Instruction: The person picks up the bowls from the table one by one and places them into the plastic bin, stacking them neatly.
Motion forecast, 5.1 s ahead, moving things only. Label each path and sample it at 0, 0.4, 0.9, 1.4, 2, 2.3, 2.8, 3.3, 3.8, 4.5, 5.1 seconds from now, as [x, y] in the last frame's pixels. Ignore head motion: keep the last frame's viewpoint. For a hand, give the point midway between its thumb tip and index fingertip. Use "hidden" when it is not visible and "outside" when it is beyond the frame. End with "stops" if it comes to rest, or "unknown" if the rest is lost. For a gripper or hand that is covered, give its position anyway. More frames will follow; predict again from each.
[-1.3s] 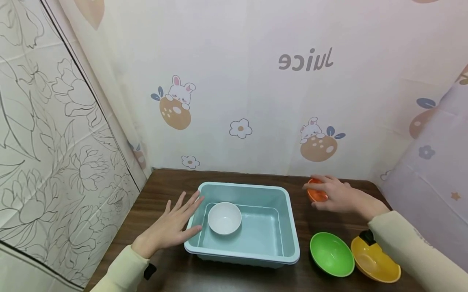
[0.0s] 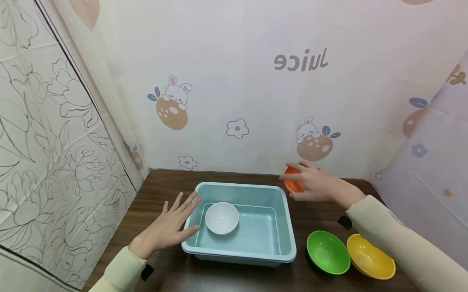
orange bowl: [296, 180] [291, 179] [284, 181] [273, 183] [261, 190] [256, 194] [249, 202] [245, 204] [240, 202] [229, 209] [223, 213]
right hand: [293, 188] [288, 189] [281, 191] [271, 192] [260, 199] [255, 205] [247, 214] [244, 216] [238, 215] [226, 221] [220, 226]

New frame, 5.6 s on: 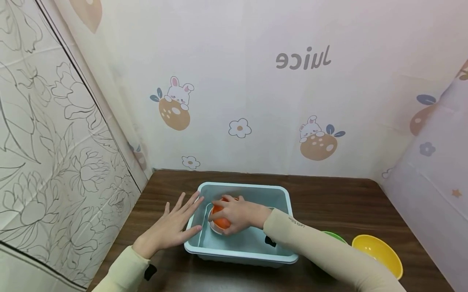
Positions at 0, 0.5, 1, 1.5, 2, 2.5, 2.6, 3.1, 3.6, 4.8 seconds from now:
right hand: [221, 228] [220, 230] [222, 234] [222, 234] [223, 232] [222, 230] [222, 230] [223, 222] [234, 203] [278, 175]

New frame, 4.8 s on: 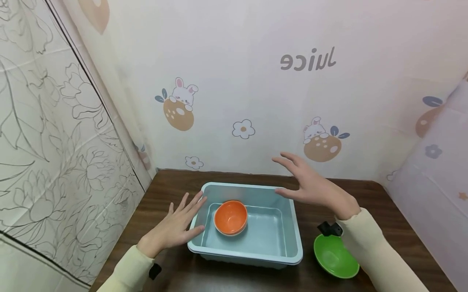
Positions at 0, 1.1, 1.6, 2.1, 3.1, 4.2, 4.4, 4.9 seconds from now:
green bowl: [336, 256] [336, 256] [336, 256] [336, 256] [336, 256] [331, 245] stops
right hand: [281, 176] [320, 195] [328, 211] [319, 226] [318, 246] stops

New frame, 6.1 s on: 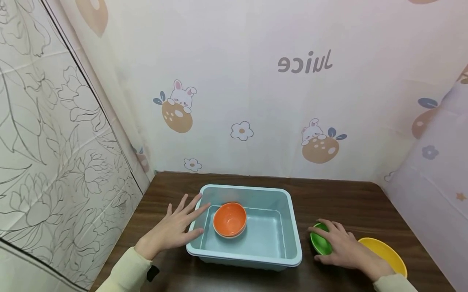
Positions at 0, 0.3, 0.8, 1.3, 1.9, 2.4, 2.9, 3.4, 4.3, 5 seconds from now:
green bowl: [327, 242] [329, 233] [329, 222] [327, 210] [322, 201] [314, 194] [304, 191] [288, 190] [266, 192] [254, 198]
right hand: [319, 246] [321, 240] [319, 226] [318, 214] [314, 207] [308, 201] [298, 198] [283, 200] [261, 201] [249, 207]

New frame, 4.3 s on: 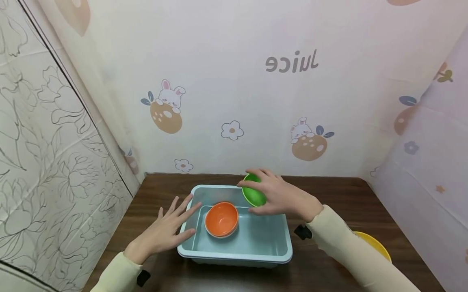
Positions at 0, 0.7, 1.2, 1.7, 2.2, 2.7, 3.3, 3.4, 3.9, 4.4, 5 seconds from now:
green bowl: [256, 191] [244, 197] [237, 200] [228, 207] [224, 212] [220, 215] stops
right hand: [251, 200] [240, 206] [233, 210] [224, 219] [220, 225] [218, 228] [213, 231] [213, 232] [213, 233] [213, 233] [221, 234]

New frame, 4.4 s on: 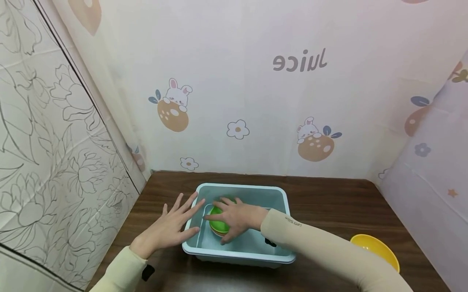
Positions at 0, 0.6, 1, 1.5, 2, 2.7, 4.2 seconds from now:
right hand: [218, 232] [225, 233] [231, 226] [245, 213] [260, 198] [291, 196] [349, 229]

